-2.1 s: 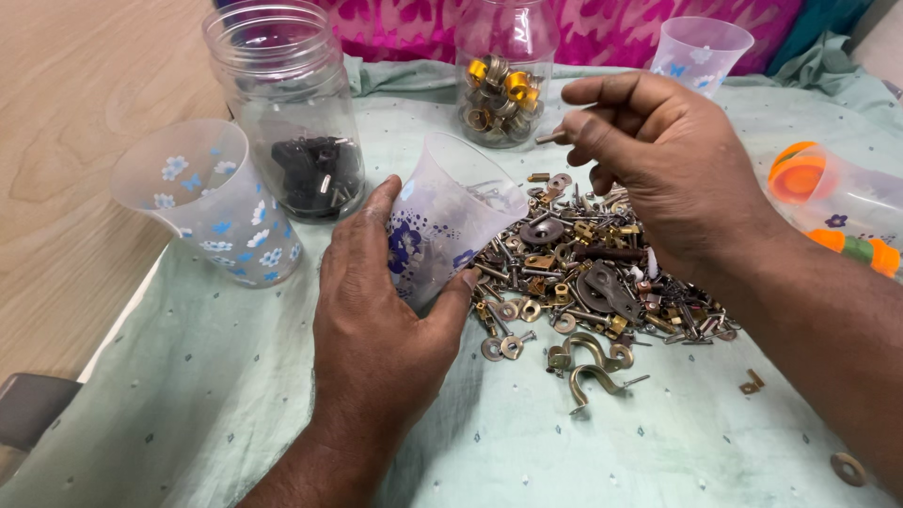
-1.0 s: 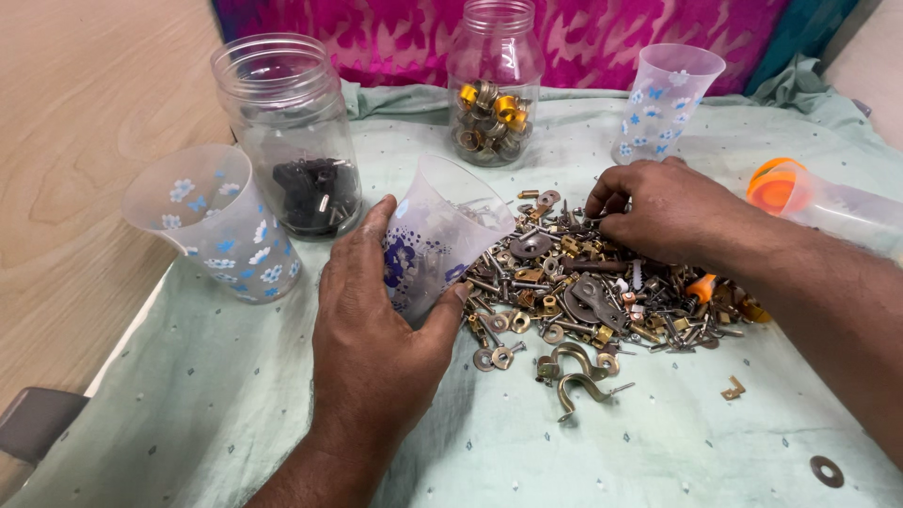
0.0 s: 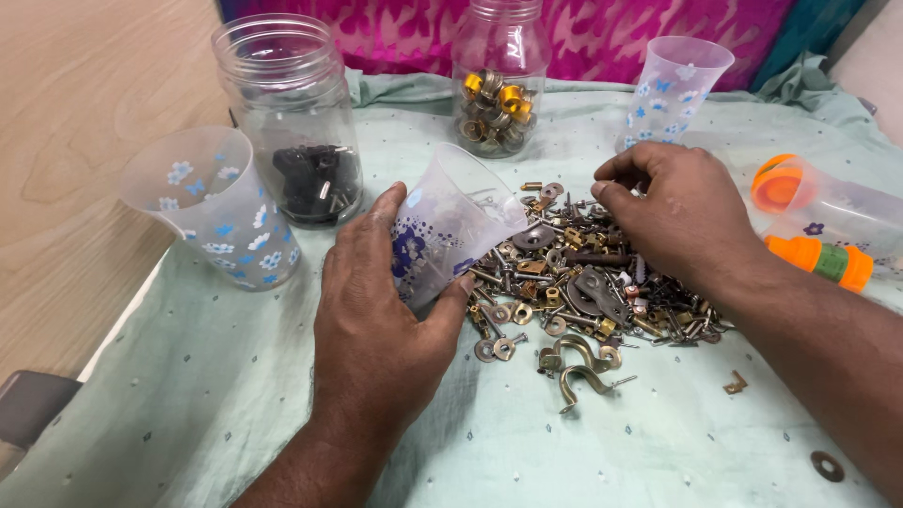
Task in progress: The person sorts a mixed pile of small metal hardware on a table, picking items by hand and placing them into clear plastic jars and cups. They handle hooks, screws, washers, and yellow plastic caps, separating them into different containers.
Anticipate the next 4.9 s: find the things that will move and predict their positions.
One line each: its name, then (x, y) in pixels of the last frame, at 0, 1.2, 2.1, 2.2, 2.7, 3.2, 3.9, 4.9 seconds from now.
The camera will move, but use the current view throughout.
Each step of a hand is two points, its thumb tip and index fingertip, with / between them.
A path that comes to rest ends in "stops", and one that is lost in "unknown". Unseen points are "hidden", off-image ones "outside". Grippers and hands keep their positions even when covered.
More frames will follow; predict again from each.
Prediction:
translucent cup with purple flowers: (447, 226) (449, 225) (446, 226) (445, 227) (447, 225) (404, 213) (421, 223) (380, 211)
left hand: (461, 282)/(394, 186) (464, 284)/(395, 186) (461, 286)/(395, 191) (461, 285)/(395, 190) (459, 285)/(394, 189) (471, 263)/(375, 215) (460, 275)/(370, 206) (428, 253)/(328, 193)
right hand: (600, 192)/(606, 180) (554, 174)/(550, 167) (615, 218)/(609, 208) (611, 219)/(603, 202) (573, 162)/(559, 143) (599, 216)/(603, 194) (589, 233)/(576, 218) (497, 268)/(487, 232)

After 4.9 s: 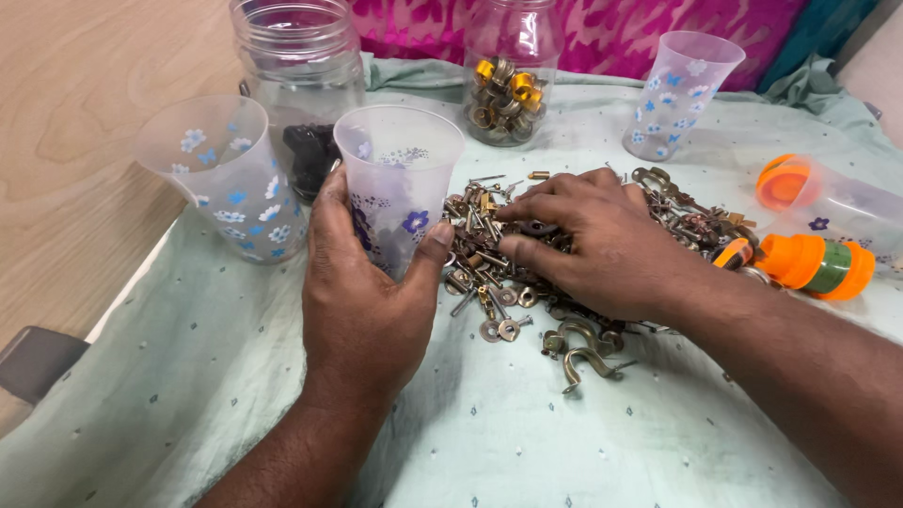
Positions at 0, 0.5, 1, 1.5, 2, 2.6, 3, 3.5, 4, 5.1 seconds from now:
translucent cup with purple flowers: (397, 188) (429, 196) (445, 202) (407, 192) (413, 192) (422, 195) (425, 196) (436, 198) (417, 191) (444, 202)
left hand: (443, 232)/(345, 167) (456, 245)/(371, 160) (467, 260)/(396, 167) (444, 234)/(351, 155) (450, 237)/(356, 157) (455, 245)/(369, 159) (458, 248)/(372, 157) (462, 253)/(380, 158) (458, 233)/(358, 156) (472, 252)/(390, 162)
right hand: (509, 252)/(498, 216) (497, 253)/(497, 224) (539, 113)/(538, 104) (486, 250)/(446, 221) (494, 236)/(507, 223) (505, 254)/(507, 240) (492, 274)/(498, 251) (536, 131)/(527, 133) (508, 208)/(499, 185) (504, 139)/(500, 138)

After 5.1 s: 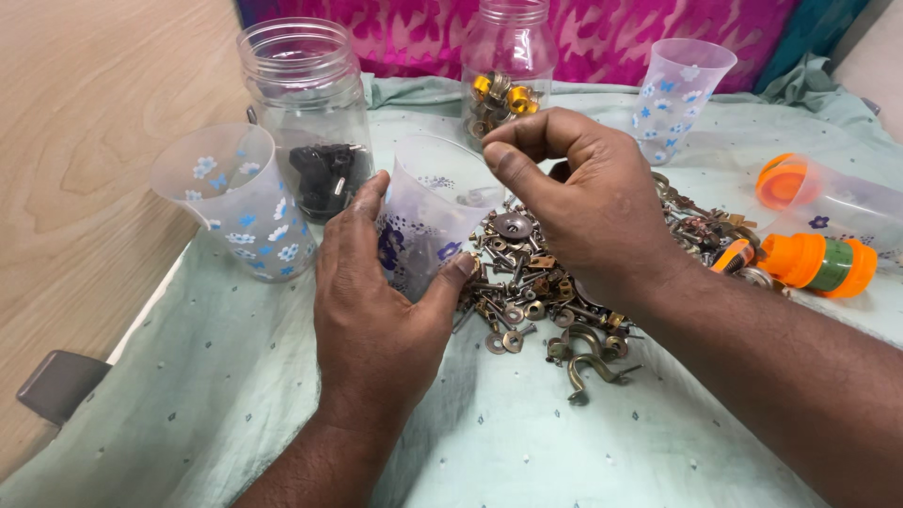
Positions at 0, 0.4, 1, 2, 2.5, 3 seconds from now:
translucent cup with purple flowers: (435, 216) (381, 207) (405, 207) (380, 212) (401, 217) (347, 202)
left hand: (464, 264)/(379, 180) (437, 235)/(333, 177) (443, 254)/(346, 176) (418, 253)/(318, 180) (429, 263)/(346, 177) (405, 224)/(294, 185)
right hand: (489, 153)/(486, 151) (476, 316)/(469, 267) (519, 182)/(524, 168) (485, 276)/(457, 244) (511, 159)/(501, 157) (446, 246)/(441, 216)

